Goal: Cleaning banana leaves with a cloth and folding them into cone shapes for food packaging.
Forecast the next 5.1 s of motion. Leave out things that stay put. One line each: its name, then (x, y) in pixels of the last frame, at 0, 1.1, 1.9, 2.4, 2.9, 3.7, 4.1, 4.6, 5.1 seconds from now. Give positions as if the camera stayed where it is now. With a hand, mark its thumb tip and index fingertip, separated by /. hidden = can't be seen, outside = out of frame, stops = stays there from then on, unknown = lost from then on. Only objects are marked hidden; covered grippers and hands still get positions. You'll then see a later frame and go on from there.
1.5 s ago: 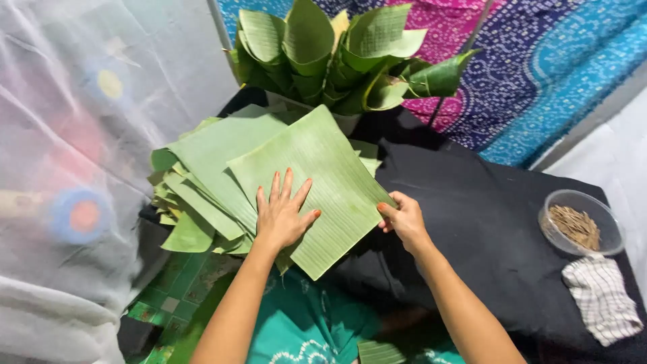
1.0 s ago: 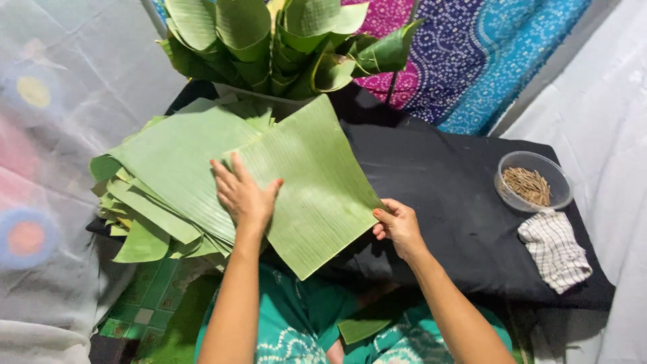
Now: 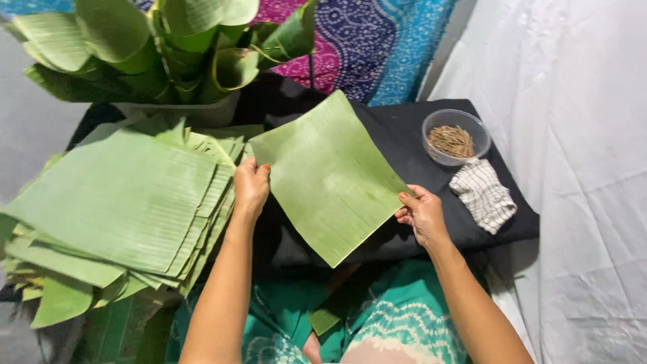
square green banana leaf sheet: (332, 177) (360, 186) (357, 186) (357, 188) (362, 184) (357, 186) (367, 193) stops
white checkered cloth: (483, 194) (483, 194) (483, 194) (459, 172) (393, 149) (386, 199) (474, 200) stops
left hand: (267, 168)/(271, 163) (314, 184)/(313, 174) (309, 187)/(312, 177) (304, 185)/(306, 169) (312, 184)/(316, 178) (311, 186)/(299, 165) (320, 190)/(318, 186) stops
right hand: (403, 194)/(401, 187) (350, 217)/(356, 191) (368, 209)/(376, 186) (457, 183)/(460, 167) (390, 161)/(377, 149) (383, 215)/(356, 197) (448, 201)/(449, 183) stops

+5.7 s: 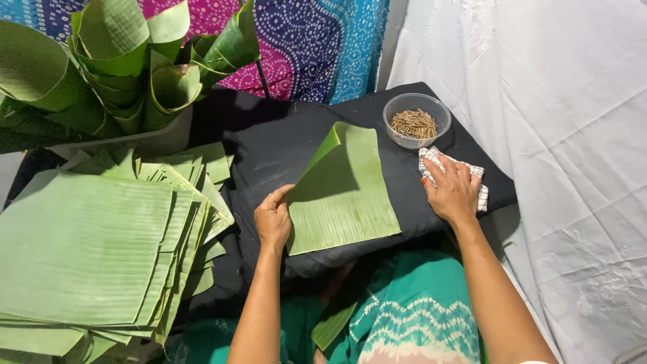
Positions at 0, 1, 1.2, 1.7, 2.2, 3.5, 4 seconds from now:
left hand: (281, 204)/(294, 188) (284, 196)/(285, 185) (284, 186)/(279, 176) (287, 190)/(305, 182) (286, 196)/(309, 192) (284, 189)/(285, 176) (282, 191)/(285, 177)
right hand: (426, 182)/(425, 163) (340, 215)/(338, 189) (340, 215)/(339, 190) (343, 205)/(340, 190) (335, 158)/(334, 154) (342, 166)/(338, 164) (337, 170)/(339, 168)

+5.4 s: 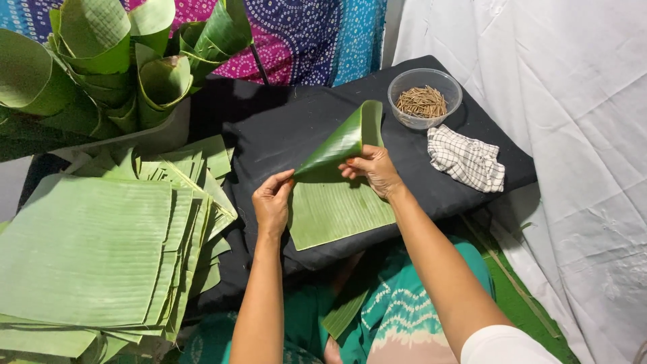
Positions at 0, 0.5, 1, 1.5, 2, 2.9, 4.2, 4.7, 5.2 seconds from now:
square green banana leaf sheet: (341, 175) (340, 173) (342, 174) (342, 174) (345, 172) (344, 171) (344, 176) (352, 171) (364, 168)
right hand: (346, 161)/(346, 154) (345, 164)/(347, 154) (349, 167)/(348, 157) (352, 161)/(349, 155) (348, 163)/(350, 155) (361, 158)/(356, 151) (370, 163)/(407, 123) (373, 155)/(378, 143) (382, 152)/(386, 137)

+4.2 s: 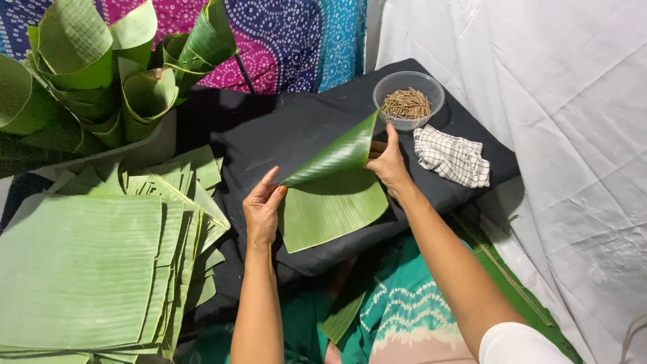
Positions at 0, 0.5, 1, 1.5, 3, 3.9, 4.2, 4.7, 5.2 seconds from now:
square green banana leaf sheet: (333, 179) (340, 174) (352, 171) (350, 164) (333, 188) (339, 198) (342, 196) (335, 183) (341, 180)
left hand: (285, 189)/(275, 169) (286, 190)/(276, 169) (290, 194)/(288, 180) (283, 193)/(275, 174) (292, 197)/(289, 179) (282, 183)/(280, 180) (286, 188)/(285, 180) (278, 187)/(276, 179) (279, 191)/(279, 179)
right hand: (357, 165)/(391, 124) (359, 157)/(364, 145) (368, 154)/(372, 139) (375, 153)/(379, 132) (337, 155)/(340, 155) (354, 183)/(351, 178) (362, 181)/(358, 183) (368, 164)/(391, 143) (365, 167)/(362, 150)

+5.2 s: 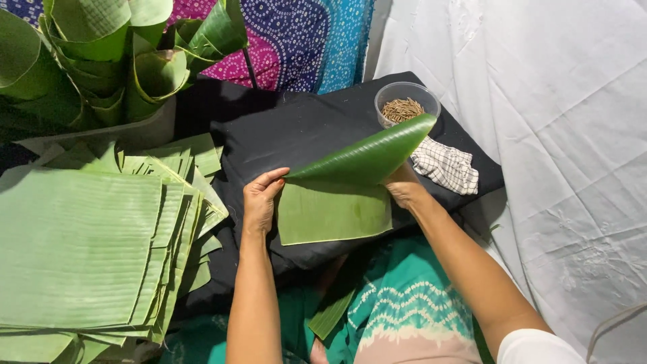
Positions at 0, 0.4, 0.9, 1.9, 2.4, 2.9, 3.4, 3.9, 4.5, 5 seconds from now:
square green banana leaf sheet: (346, 177) (360, 191) (359, 189) (374, 204) (373, 201) (383, 209) (377, 196) (382, 195) (348, 152) (323, 150)
left hand: (285, 183)/(285, 171) (284, 180)/(288, 172) (285, 180)/(284, 172) (311, 223)/(320, 207) (321, 247)/(320, 223) (335, 271)/(348, 232) (332, 276)/(344, 248) (348, 271)/(350, 247) (329, 210)/(323, 205) (332, 215)/(331, 213)
right hand: (370, 167)/(367, 151) (392, 180)/(367, 169) (380, 175)/(367, 138) (376, 175)/(367, 182) (387, 171)/(365, 165) (383, 148)/(364, 150) (417, 118)/(392, 137) (396, 133)/(389, 123) (372, 152)/(391, 95) (323, 168)/(338, 104)

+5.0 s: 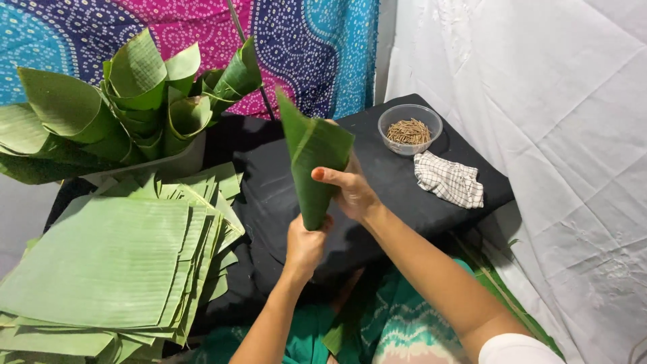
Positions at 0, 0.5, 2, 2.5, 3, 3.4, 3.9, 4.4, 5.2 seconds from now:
square green banana leaf sheet: (315, 162) (321, 157) (318, 161) (326, 179) (327, 170) (324, 174) (314, 161) (325, 154) (256, 145)
left hand: (330, 220)/(329, 218) (343, 229)/(331, 231) (322, 221)/(317, 215) (341, 233)/(325, 228) (320, 232)/(301, 199) (305, 196)/(330, 212) (311, 193)/(310, 198) (322, 206)/(320, 196) (301, 176)/(298, 189)
right hand: (310, 175)/(323, 123) (316, 174)/(312, 160) (332, 145)/(346, 106) (323, 154)/(323, 141) (304, 174)/(331, 147) (320, 169)/(312, 156) (308, 169)/(311, 160) (307, 172)/(316, 152) (397, 122)/(390, 117)

